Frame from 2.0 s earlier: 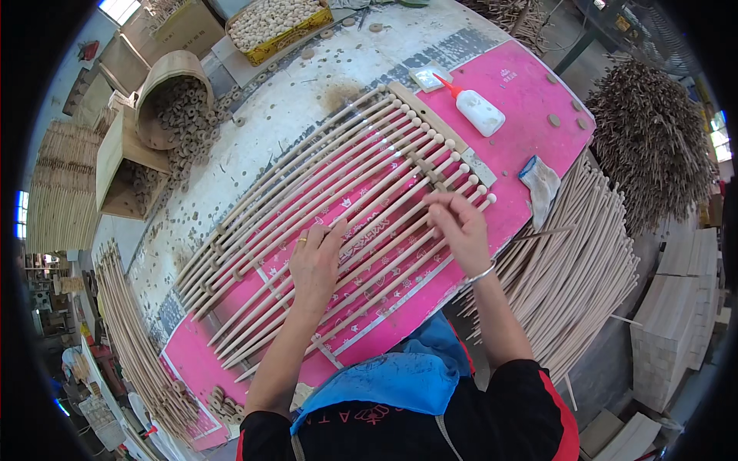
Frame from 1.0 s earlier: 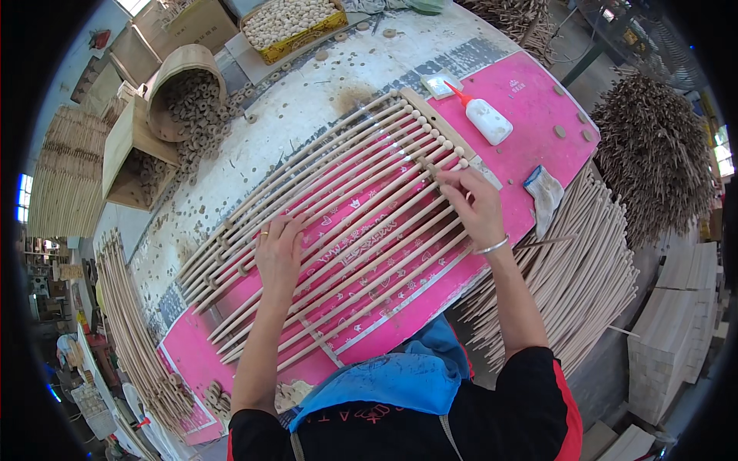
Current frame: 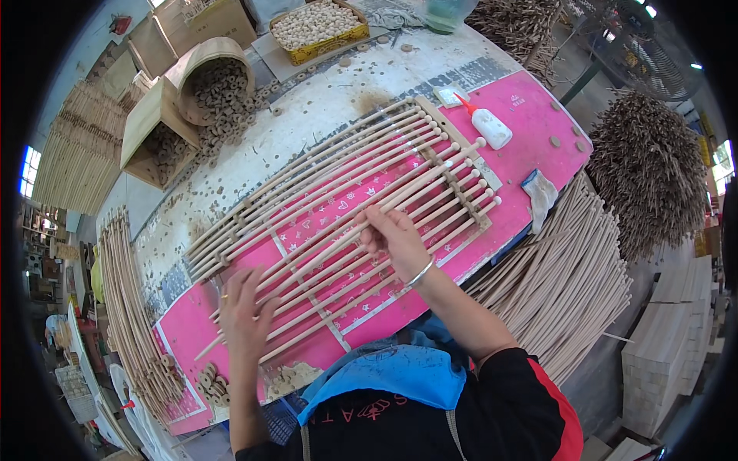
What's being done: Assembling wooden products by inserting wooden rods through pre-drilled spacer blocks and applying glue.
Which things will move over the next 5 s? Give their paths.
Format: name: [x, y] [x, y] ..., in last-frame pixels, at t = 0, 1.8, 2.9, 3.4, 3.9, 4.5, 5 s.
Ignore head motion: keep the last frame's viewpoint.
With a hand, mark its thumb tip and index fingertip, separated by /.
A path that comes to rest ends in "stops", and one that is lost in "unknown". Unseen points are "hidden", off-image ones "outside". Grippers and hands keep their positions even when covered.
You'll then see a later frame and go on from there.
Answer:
ball-tipped wooden rod with ring: [344, 240] [353, 271] [359, 239] [346, 242] stops
ball-tipped wooden rod with ring: [314, 201] [314, 201] [314, 201] [314, 201] [313, 202] [362, 239] [385, 231]
left hand: [273, 297]/[265, 270] [314, 309]/[318, 289] [340, 257]/[348, 240] [294, 233]/[296, 212] [284, 227]/[285, 217] [266, 318]/[259, 292] [254, 319]/[256, 301]
right hand: [368, 208]/[353, 225] [436, 214]/[427, 213] [475, 205]/[467, 207] [470, 209]/[461, 209] [409, 218]/[401, 217] [399, 206]/[383, 216] [419, 203]/[403, 214]

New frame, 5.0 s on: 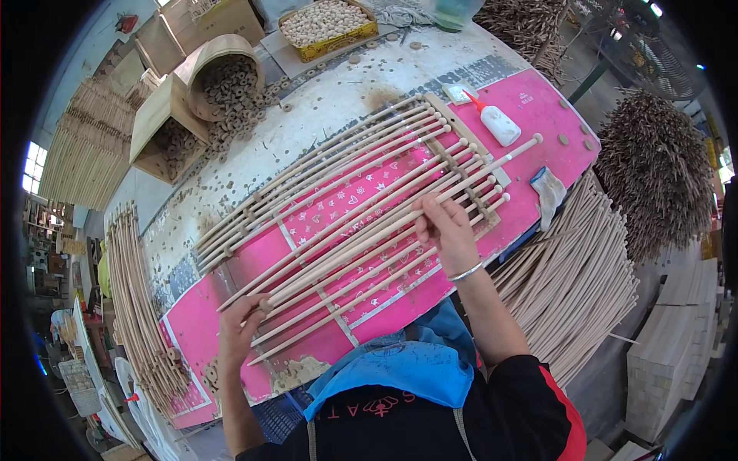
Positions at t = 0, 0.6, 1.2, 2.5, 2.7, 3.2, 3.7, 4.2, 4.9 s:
ball-tipped wooden rod with ring: [394, 226] [368, 261] [356, 273] [368, 256] stops
ball-tipped wooden rod with ring: [318, 194] [318, 194] [318, 194] [318, 194] [318, 194] [318, 194] [318, 194] [321, 199] [355, 228]
left hand: [262, 312]/[265, 294] [326, 299]/[309, 252] [295, 323]/[299, 310] [331, 284]/[333, 270] [337, 275]/[339, 261] [341, 274]/[343, 259] [319, 256]/[317, 236] [291, 216]/[293, 205] [252, 311]/[244, 284]
right hand: [429, 198]/[413, 209] [333, 294]/[324, 277] [424, 218]/[415, 205] [480, 199]/[479, 207] [487, 202]/[482, 205] [486, 206]/[480, 208] [486, 207]/[480, 207] [453, 210]/[447, 211] [411, 183]/[396, 191]

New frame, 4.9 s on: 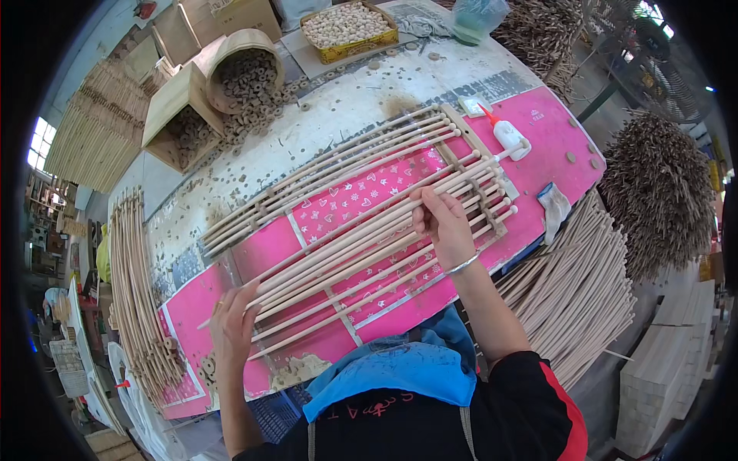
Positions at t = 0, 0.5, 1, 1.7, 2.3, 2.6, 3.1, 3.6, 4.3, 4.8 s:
ball-tipped wooden rod with ring: [364, 230] [340, 263] [350, 275] [366, 284] [393, 271] [387, 267] [387, 265] [388, 263] [381, 266] [381, 266]
left hand: [258, 305]/[252, 277] [324, 291]/[313, 253] [325, 300]/[315, 258] [339, 304]/[345, 287] [384, 283]/[391, 266] [386, 271]/[395, 254] [385, 269]/[396, 251] [382, 267]/[393, 250] [338, 234]/[344, 214] [293, 209]/[295, 199]
right hand: [426, 189]/[411, 196] [354, 243]/[342, 253] [384, 251]/[376, 239] [447, 239]/[441, 229] [486, 225]/[485, 226] [493, 223]/[492, 225] [493, 226]/[491, 227] [487, 220]/[487, 203] [491, 220]/[494, 205] [458, 221]/[458, 207]

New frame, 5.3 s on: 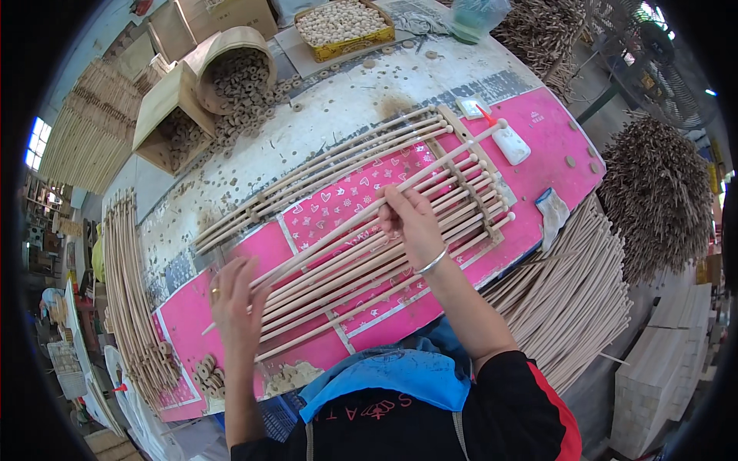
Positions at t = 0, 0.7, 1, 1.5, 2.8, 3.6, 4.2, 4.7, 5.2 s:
ball-tipped wooden rod with ring: [355, 221] [331, 250] [334, 259] [329, 269] [345, 208] [346, 208] [336, 219] stops
ball-tipped wooden rod with ring: [318, 184] [318, 184] [318, 184] [318, 184] [318, 184] [318, 184] [318, 184] [320, 188] [316, 244]
left hand: [260, 284]/[254, 261] [306, 282]/[304, 267] [305, 294]/[306, 276] [295, 306]/[295, 287] [349, 207]/[354, 193] [351, 209]/[356, 195] [354, 210]/[359, 192] [307, 197]/[318, 177] [283, 267]/[293, 242]
right hand: [389, 187]/[376, 196] [318, 253]/[309, 256] [327, 265]/[320, 253] [398, 213]/[391, 206] [452, 205]/[446, 203] [454, 167]/[450, 156] [448, 165]/[441, 153] [420, 174]/[416, 160] [353, 192]/[345, 207]

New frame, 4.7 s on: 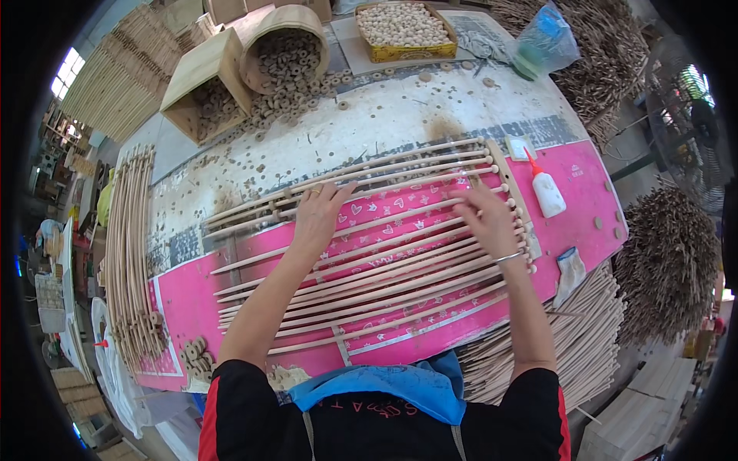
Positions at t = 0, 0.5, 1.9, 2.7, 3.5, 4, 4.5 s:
ball-tipped wooden rod with ring: [349, 195] [336, 253] [350, 287] [335, 285] [356, 208] stops
left hand: [336, 203]/[352, 185] [300, 275]/[316, 252] [338, 314]/[340, 297] [308, 312]/[313, 297] [371, 207]/[381, 195] [377, 207]/[383, 196] [377, 204]/[384, 193]
right hand: [457, 207]/[455, 192] [388, 213]/[375, 225] [350, 309]/[344, 294] [427, 259]/[422, 245] [459, 241]/[449, 236] [475, 218]/[470, 210] [472, 185]/[468, 177]

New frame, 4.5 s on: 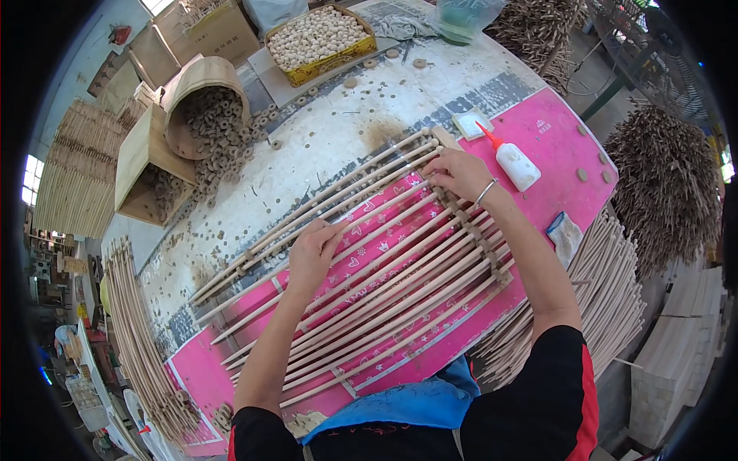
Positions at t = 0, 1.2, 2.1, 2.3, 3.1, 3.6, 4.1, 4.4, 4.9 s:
ball-tipped wooden rod with ring: [314, 219] [290, 285] [302, 313] [319, 307] [320, 327] [320, 320] [318, 254] [324, 227] [325, 228]
left hand: [338, 236]/[342, 222] [304, 298]/[302, 275] [261, 366]/[254, 357] [288, 351]/[281, 341] [297, 359]/[297, 344] [299, 345]/[299, 329] [307, 267]/[311, 252] [335, 223]/[338, 212] [344, 221]/[346, 213]
right hand: [432, 181]/[427, 173] [376, 209]/[366, 221] [379, 220]/[376, 238] [322, 289]/[319, 300] [375, 275]/[366, 262] [390, 265]/[385, 258] [422, 233]/[418, 235] [431, 240]/[423, 239] [430, 166]/[426, 157]

